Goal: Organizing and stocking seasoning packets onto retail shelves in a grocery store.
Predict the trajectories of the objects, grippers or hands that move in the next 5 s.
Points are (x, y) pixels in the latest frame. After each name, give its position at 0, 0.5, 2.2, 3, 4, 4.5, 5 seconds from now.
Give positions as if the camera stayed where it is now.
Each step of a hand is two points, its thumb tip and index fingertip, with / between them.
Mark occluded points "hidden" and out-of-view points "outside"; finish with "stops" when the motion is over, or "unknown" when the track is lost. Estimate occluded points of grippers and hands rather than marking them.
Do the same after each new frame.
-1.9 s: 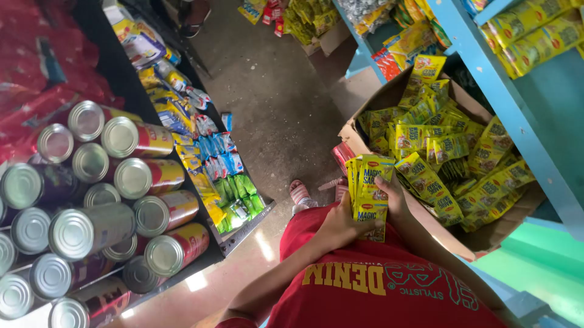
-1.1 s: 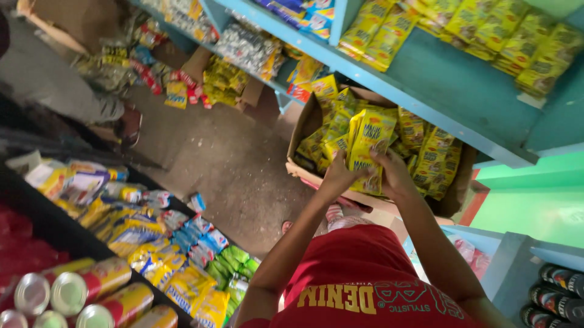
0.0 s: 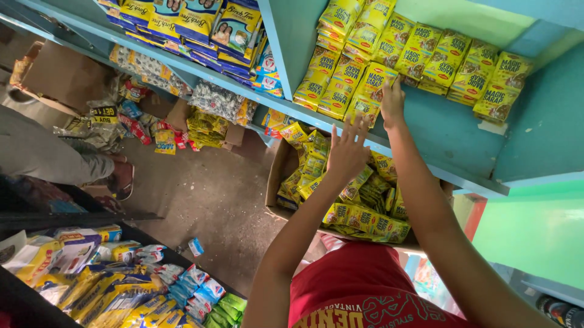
folded yellow Magic Sarap sachet bundle: (369, 94) (365, 98) (344, 127) stops
long yellow Magic Sarap sachet strip: (365, 221) (365, 221) (365, 221) (277, 242) (233, 295) (243, 290) (277, 283)
right hand: (389, 78)/(398, 75) (384, 80)/(401, 79) (359, 239)/(365, 230) (288, 255)/(290, 251) outside/(249, 320) outside outside

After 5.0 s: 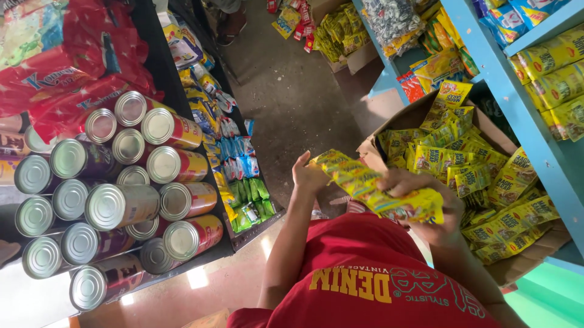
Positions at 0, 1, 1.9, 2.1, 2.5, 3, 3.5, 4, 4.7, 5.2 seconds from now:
long yellow Magic Sarap sachet strip: (376, 187) (356, 160) (351, 163) (346, 159) (362, 173) (385, 188) (397, 209) (414, 208) (423, 165) (446, 152)
left hand: (310, 150)/(330, 150) (337, 133)/(355, 129) (315, 129)/(342, 112) (319, 129)/(343, 107) (335, 134)/(354, 138) (342, 144)/(359, 150) (312, 133)/(329, 131) (375, 166)/(379, 173) (330, 164)/(336, 172) (385, 204)/(383, 166)
right hand: (414, 226)/(400, 191) (373, 169)/(380, 130) (365, 184)/(359, 161) (356, 194)/(351, 162) (369, 203)/(367, 184) (402, 223)/(397, 192) (433, 257)/(415, 221) (467, 237)/(462, 214) (456, 179)/(482, 163) (483, 160)/(520, 138)

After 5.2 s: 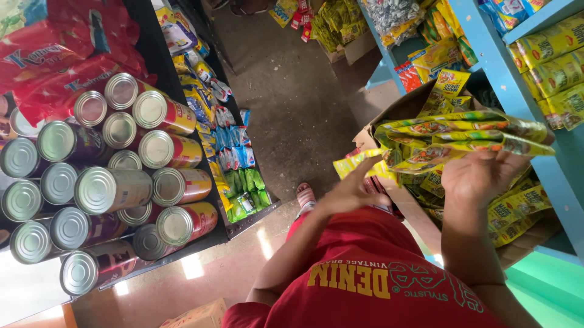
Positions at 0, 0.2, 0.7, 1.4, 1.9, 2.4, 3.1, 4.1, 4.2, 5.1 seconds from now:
long yellow Magic Sarap sachet strip: (447, 141) (446, 146) (442, 147) (429, 186) (398, 162) (402, 158) (388, 147) (412, 188) (409, 183) (403, 172)
left hand: (384, 194)/(383, 157) (387, 171)/(389, 155) (327, 118)/(322, 124) (343, 123)/(354, 125) (354, 119)/(361, 116) (390, 177)/(380, 159) (370, 144)/(374, 102) (341, 128)/(347, 129) (335, 122)/(342, 121) (361, 134)/(373, 133)
right hand: (485, 149)/(523, 126) (481, 158)/(539, 134) (504, 163)/(505, 125) (504, 216)/(483, 186) (426, 188)/(451, 128) (409, 162)/(414, 124) (402, 192)/(401, 151) (472, 227)/(464, 206) (472, 212)/(463, 200) (456, 196)/(449, 161)

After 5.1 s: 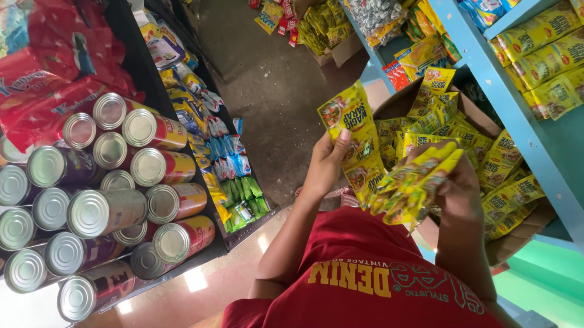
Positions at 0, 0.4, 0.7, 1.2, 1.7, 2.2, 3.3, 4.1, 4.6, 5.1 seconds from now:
long yellow Magic Sarap sachet strip: (388, 169) (394, 167) (394, 161) (383, 164) (384, 158) (384, 166) (377, 170) (370, 165) (374, 168) (380, 166)
left hand: (344, 134)/(356, 132) (367, 152)/(368, 165) (364, 156)/(368, 145) (386, 145)/(363, 132) (377, 152)/(360, 139) (385, 159)/(365, 143) (356, 166)/(357, 162) (347, 168)/(347, 162) (359, 179)/(356, 168) (359, 178)/(357, 170)
right hand: (439, 188)/(430, 154) (433, 172)/(426, 139) (426, 153)/(419, 125) (402, 133)/(401, 115) (389, 123)/(398, 122) (395, 137)/(399, 131) (429, 144)/(431, 142) (433, 124)/(426, 113) (423, 118)/(414, 108) (435, 112)/(427, 102)

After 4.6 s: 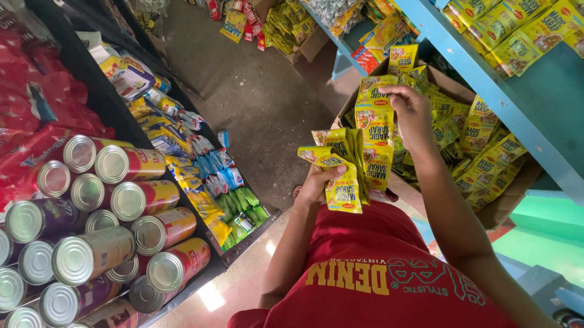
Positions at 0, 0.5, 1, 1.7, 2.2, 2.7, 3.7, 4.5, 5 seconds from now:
long yellow Magic Sarap sachet strip: (356, 157) (361, 154) (307, 138) (324, 145) (335, 140) (352, 149) (430, 150) (583, 91) outside
left hand: (344, 170)/(339, 159) (344, 169)/(341, 161) (287, 124)/(285, 125) (316, 125)/(285, 106) (327, 140)/(307, 119) (348, 146)/(336, 124) (429, 123)/(434, 120) (562, 86)/(547, 77) (580, 86)/outside
right hand: (392, 98)/(381, 91) (402, 90)/(392, 82) (381, 158)/(369, 153) (370, 153)/(352, 160) (359, 148)/(344, 121) (361, 151)/(367, 136) (444, 144)/(450, 124) outside outside

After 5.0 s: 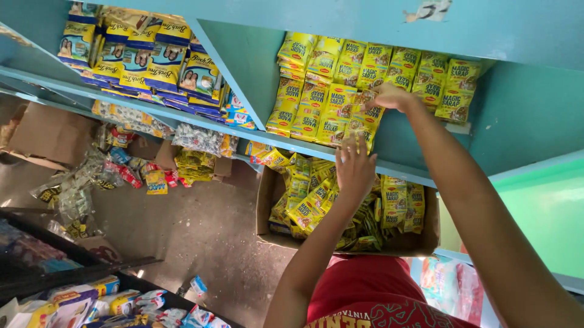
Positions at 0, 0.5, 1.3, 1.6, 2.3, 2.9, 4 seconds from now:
yellow Magic Sarap sachet strip: hidden hidden (342, 195) (342, 195) (342, 195) (342, 195) (342, 209)
left hand: (375, 155)/(361, 134) (377, 150)/(372, 132) (360, 126)/(351, 109) (358, 108)/(348, 86) (373, 125)/(362, 100) (368, 136)/(355, 107) (304, 258)/(290, 246)
right hand: (361, 107)/(371, 91) (382, 101)/(389, 93) (385, 91)/(392, 83) (383, 99)/(389, 99) (371, 96)/(376, 84) (349, 111)/(348, 96) (349, 207)/(355, 212)

